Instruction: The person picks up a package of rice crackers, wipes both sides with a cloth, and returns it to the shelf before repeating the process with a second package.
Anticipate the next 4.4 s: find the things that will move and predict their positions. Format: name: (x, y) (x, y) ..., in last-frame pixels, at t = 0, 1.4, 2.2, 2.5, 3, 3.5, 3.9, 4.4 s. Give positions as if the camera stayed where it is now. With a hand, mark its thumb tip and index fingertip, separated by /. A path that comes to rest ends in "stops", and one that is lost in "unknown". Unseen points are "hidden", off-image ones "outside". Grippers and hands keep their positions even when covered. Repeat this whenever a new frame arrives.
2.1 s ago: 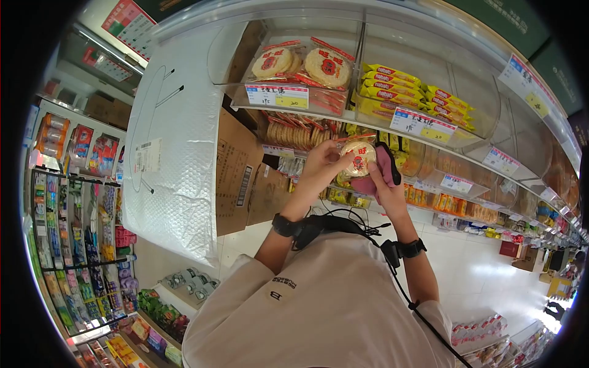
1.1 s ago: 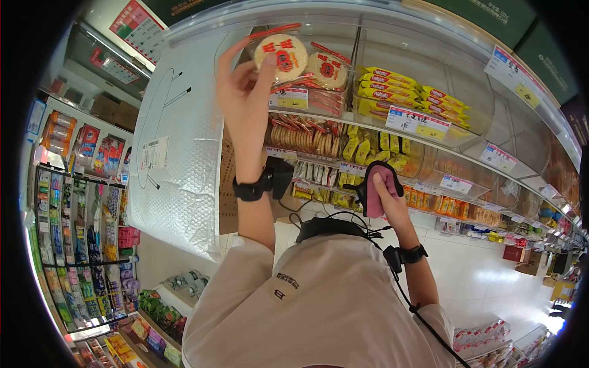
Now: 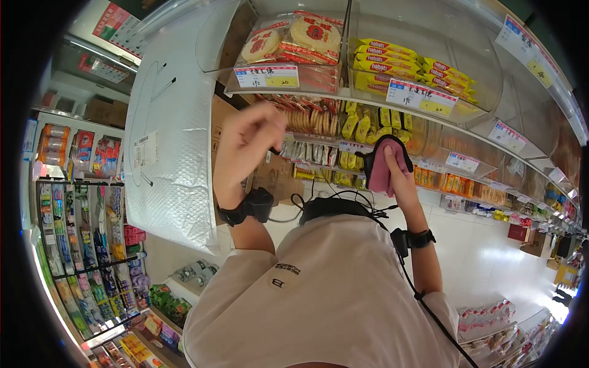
pink cloth with black trim: (387, 164) (373, 164) (377, 171) stops
round rice cracker package with red print: hidden (326, 120) (345, 150) (348, 149) (349, 142) (355, 142) (357, 142) (361, 135)
left hand: (279, 115)/(283, 127) (322, 117)/(324, 110) (349, 139)/(354, 130) (351, 136)/(357, 131) (352, 130)/(356, 128) (354, 126)/(360, 128) (358, 126)/(360, 130) (368, 137)/(370, 127)
right hand: (388, 149)/(382, 156) (381, 150)/(374, 146) (372, 162)/(373, 150) (373, 163)/(375, 155) (363, 166)/(365, 151) (365, 165)/(372, 151) (365, 163)/(371, 152) (368, 160)/(371, 149)

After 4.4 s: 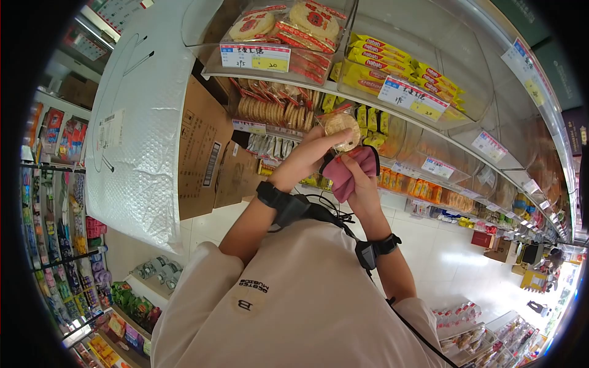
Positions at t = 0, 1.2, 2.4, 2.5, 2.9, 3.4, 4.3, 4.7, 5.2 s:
pink cloth with black trim: (352, 170) (349, 135) (342, 128) (340, 131) (352, 129) (361, 135) (338, 141) (344, 140) (346, 142)
round rice cracker package with red print: (341, 132) (337, 138) (333, 139) (327, 140) (339, 141) (338, 134) (324, 151) (330, 152) (331, 148)
left hand: (350, 134)/(351, 125) (333, 107)/(353, 114) (319, 110)/(346, 114) (311, 105)/(343, 106) (329, 111)/(351, 113) (335, 110)/(340, 116) (313, 107)/(347, 116) (315, 107)/(345, 113) (322, 104)/(346, 113)
right hand: (347, 158)/(350, 148) (334, 152)/(348, 118) (338, 141)/(338, 109) (334, 148)/(338, 114) (348, 136)/(348, 110) (361, 127)/(356, 119) (329, 147)/(331, 119) (336, 144)/(334, 122) (335, 143)/(340, 112)

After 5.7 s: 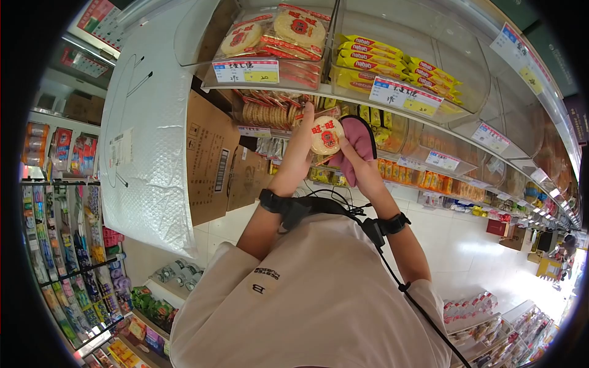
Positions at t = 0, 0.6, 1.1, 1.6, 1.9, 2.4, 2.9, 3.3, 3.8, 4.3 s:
pink cloth with black trim: (356, 145) (360, 162) (350, 166) (354, 166) (354, 165) (351, 165) (353, 165) (356, 165) (355, 166) (360, 169)
round rice cracker package with red print: (326, 135) (332, 154) (233, 51) (222, 45) (223, 43) (224, 36) (215, 38) (209, 47) stops
round rice cracker package with red print: (241, 38) (241, 38) (241, 38) (241, 38) (241, 38) (234, 32) (232, 37) (224, 41) stops
left hand: (310, 106)/(334, 112) (325, 175)/(323, 155) (213, 81)/(186, 58) (196, 54)/(190, 54) (198, 50)/(194, 49) (212, 48)/(210, 43) (211, 47)/(205, 40) (198, 90)/(205, 91) (295, 89)/(291, 86) (311, 86)/(304, 81)
right hand: (346, 140)/(338, 139) (344, 166)/(344, 157) (337, 171)/(338, 164) (348, 160)/(345, 161) (348, 157)/(347, 165) (347, 157)/(345, 169) (350, 155)/(346, 170) (354, 155)/(349, 169) (353, 157)/(349, 173) (358, 160)/(356, 177)

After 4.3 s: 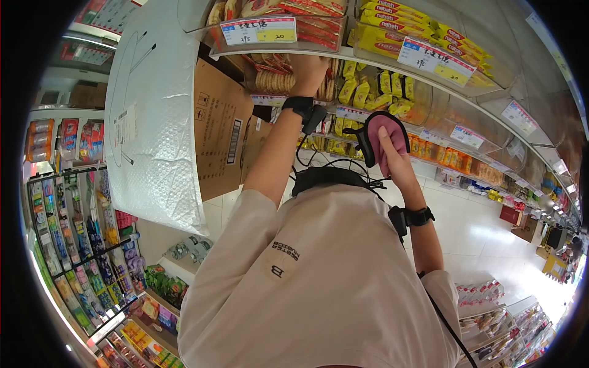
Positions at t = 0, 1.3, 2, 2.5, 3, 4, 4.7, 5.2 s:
pink cloth with black trim: (384, 140) (368, 102) (364, 99) (376, 99) (398, 127) (416, 128) (417, 125) (404, 130)
round rice cracker package with red print: hidden (348, 109) (351, 110) (363, 109) (367, 140) (384, 123) (383, 121) (367, 110)
left hand: (328, 53)/(322, 48) (361, 114)/(363, 83) (346, 69)/(374, 78) (361, 82)/(373, 87) (356, 137)/(356, 117) (254, 331)/(224, 302) (320, 308)/(302, 272) (370, 116)/(363, 99)
right hand: (382, 130)/(379, 148) (359, 119)/(369, 85) (357, 108)/(370, 73) (368, 110)/(377, 77) (379, 132)/(378, 115) (404, 119)/(403, 109) (404, 114)/(404, 108) (389, 118)/(386, 117)

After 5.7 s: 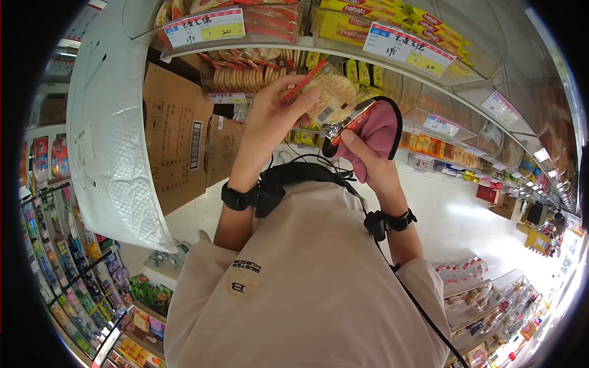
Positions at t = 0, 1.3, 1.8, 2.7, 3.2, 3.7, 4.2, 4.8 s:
pink cloth with black trim: (370, 133) (367, 125) (315, 110) (342, 95) (355, 105) (345, 91) (336, 88) (336, 82)
round rice cracker package with red print: (329, 98) (320, 91) (321, 99) (321, 113) (317, 102) (331, 113) (321, 110) (321, 109)
left hand: (318, 93)/(314, 83) (310, 84)/(308, 75) (294, 71)/(318, 75) (321, 87)/(326, 91) (308, 82)/(294, 64) (319, 82)/(331, 77) (299, 79)/(328, 77) (324, 87)/(334, 80)
right hand: (345, 136)/(345, 121) (356, 115)/(352, 105) (304, 128)/(316, 82) (340, 92)/(335, 78) (331, 101)/(331, 88) (333, 92)/(326, 72) (332, 90)/(326, 65) (335, 84)/(323, 71)

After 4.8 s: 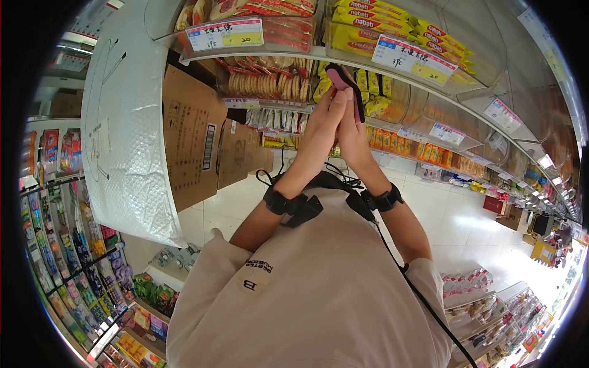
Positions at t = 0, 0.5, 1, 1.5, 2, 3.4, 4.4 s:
pink cloth with black trim: (346, 90) (348, 101) (369, 98) (359, 120) (375, 111) (344, 141) (349, 141)
round rice cracker package with red print: (331, 116) (332, 115) (342, 114) (330, 99) (332, 113) (291, 124) (220, 5)
left hand: (335, 94)/(345, 89) (325, 88)/(331, 95) (337, 94)/(342, 107) (327, 81)/(333, 88) (331, 99)/(330, 103) (274, 136)/(270, 91) outside
right hand: (345, 93)/(335, 80) (346, 93)/(336, 83) (358, 95)/(353, 92) (338, 113)/(340, 97) (358, 108)/(355, 105) (328, 151)/(328, 134) (342, 134)/(335, 128)

